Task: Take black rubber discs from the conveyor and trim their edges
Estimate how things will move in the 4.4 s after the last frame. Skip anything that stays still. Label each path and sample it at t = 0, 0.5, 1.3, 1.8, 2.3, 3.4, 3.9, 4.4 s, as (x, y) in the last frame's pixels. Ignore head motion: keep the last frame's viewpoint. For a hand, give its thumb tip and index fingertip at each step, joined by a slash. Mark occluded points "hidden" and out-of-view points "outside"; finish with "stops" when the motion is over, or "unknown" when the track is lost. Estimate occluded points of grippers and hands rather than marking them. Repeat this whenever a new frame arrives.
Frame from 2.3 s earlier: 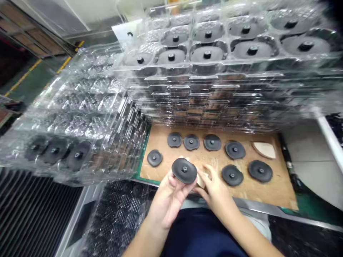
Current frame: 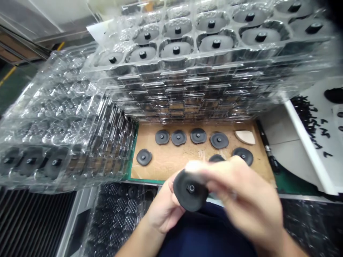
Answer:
black rubber disc: (191, 190) (181, 181) (170, 172) (170, 174) (181, 183) (190, 210) (186, 195) (171, 180)
cream wedge-shaped sponge: (195, 168) (179, 167) (200, 178) (171, 191) (185, 170) hidden (163, 194) (195, 177)
right hand: (207, 179)/(192, 169) (186, 183)/(167, 178) (202, 175)/(197, 168) (172, 186)/(159, 181) (200, 177)/(184, 178) (196, 196)/(172, 200) (191, 198)/(170, 194) (196, 179)/(184, 173)

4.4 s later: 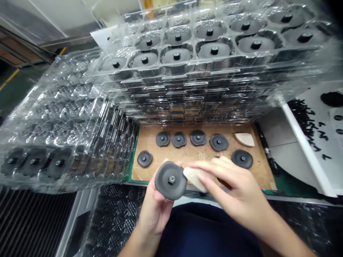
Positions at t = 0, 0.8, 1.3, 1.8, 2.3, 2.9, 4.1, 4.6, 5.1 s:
black rubber disc: (171, 181) (174, 189) (176, 190) (175, 189) (178, 184) (181, 178) (188, 191) (187, 186) (190, 198)
cream wedge-shaped sponge: (195, 178) (168, 176) (181, 174) (214, 176) (168, 194) (218, 216) hidden (218, 165) hidden
left hand: (160, 192)/(170, 161) (173, 195)/(180, 169) (163, 200)/(176, 168) (159, 198)/(176, 166) unknown
right hand: (196, 180)/(184, 173) (182, 189)/(167, 177) (202, 172)/(184, 171) (215, 177)/(207, 169) (199, 195)/(176, 194) (214, 208)/(205, 206) (186, 177)/(172, 180) (218, 166)/(211, 157) (195, 180)/(177, 179)

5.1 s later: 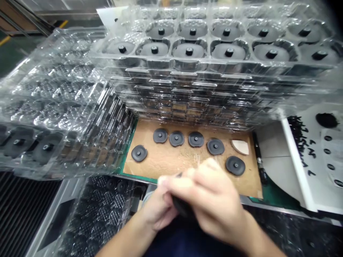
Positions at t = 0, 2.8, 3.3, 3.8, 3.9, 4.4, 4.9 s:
black rubber disc: (184, 200) (169, 180) (163, 176) (166, 181) (172, 184) (164, 188) (178, 208)
cream wedge-shaped sponge: hidden (178, 160) (202, 167) (160, 199) (187, 183) (194, 184) (162, 189)
left hand: (182, 192)/(190, 175) (165, 187)/(171, 165) (167, 185)/(166, 158) (163, 192)/(169, 163) (171, 196)/(171, 163) (153, 197)/(168, 167) (176, 193)/(186, 175)
right hand: (193, 183)/(174, 180) (184, 164)/(171, 162) (194, 172)/(187, 161) (173, 198)/(158, 189) (194, 189)/(180, 180) (195, 179)/(188, 175) (187, 193)/(166, 193)

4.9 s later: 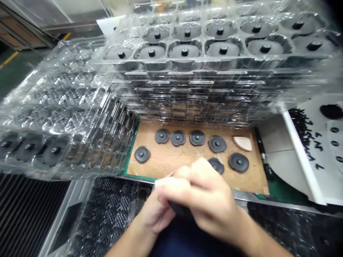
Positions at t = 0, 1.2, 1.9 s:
black rubber disc: (181, 203) (178, 192) (199, 208)
cream wedge-shaped sponge: (163, 183) (181, 162) (181, 162)
left hand: (179, 188)/(189, 171) (186, 211)/(156, 156) (207, 240)/(188, 159)
right hand: (188, 187)/(168, 187) (187, 194)/(182, 188) (209, 221)/(206, 211)

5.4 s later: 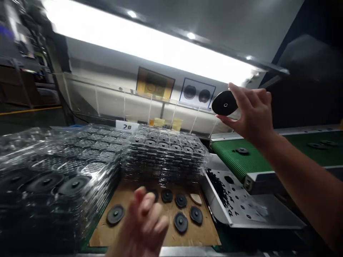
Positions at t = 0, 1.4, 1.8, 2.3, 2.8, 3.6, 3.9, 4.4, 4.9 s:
black rubber disc: (225, 104) (158, 213) (143, 203) (141, 196) (145, 193) (152, 194) (154, 193) (159, 191) (160, 194)
cream wedge-shaped sponge: (156, 218) (156, 218) (155, 219) (159, 209) (152, 210) (157, 194) (162, 195) (165, 205) (162, 199)
left hand: (143, 196)/(148, 189) (155, 218)/(154, 207) (139, 202)/(142, 200) (139, 195)/(137, 194) (144, 195)/(139, 190) (147, 196)/(147, 189) (149, 196)/(148, 188) (159, 193)/(153, 186) (161, 194)/(155, 188)
right hand: (218, 114)/(229, 87) (156, 233)/(161, 194) (154, 222)/(155, 210) (157, 207)/(155, 200) (155, 201)/(150, 196) (163, 197)/(157, 192) (165, 198)/(160, 194) (170, 199)/(164, 193) (169, 199)/(163, 192)

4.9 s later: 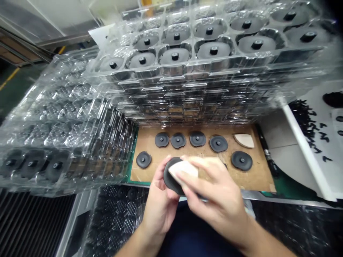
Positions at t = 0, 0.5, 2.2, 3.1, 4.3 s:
black rubber disc: (176, 176) (178, 169) hidden (158, 182) (175, 185)
cream wedge-shaped sponge: (183, 171) (211, 192) hidden (148, 170) (178, 163)
left hand: (174, 187)/(167, 157) (165, 169)/(173, 154) unknown
right hand: (193, 187)/(179, 177) (214, 185)/(205, 179) (194, 195)/(176, 201) (165, 173)/(156, 165) (191, 166)/(173, 164)

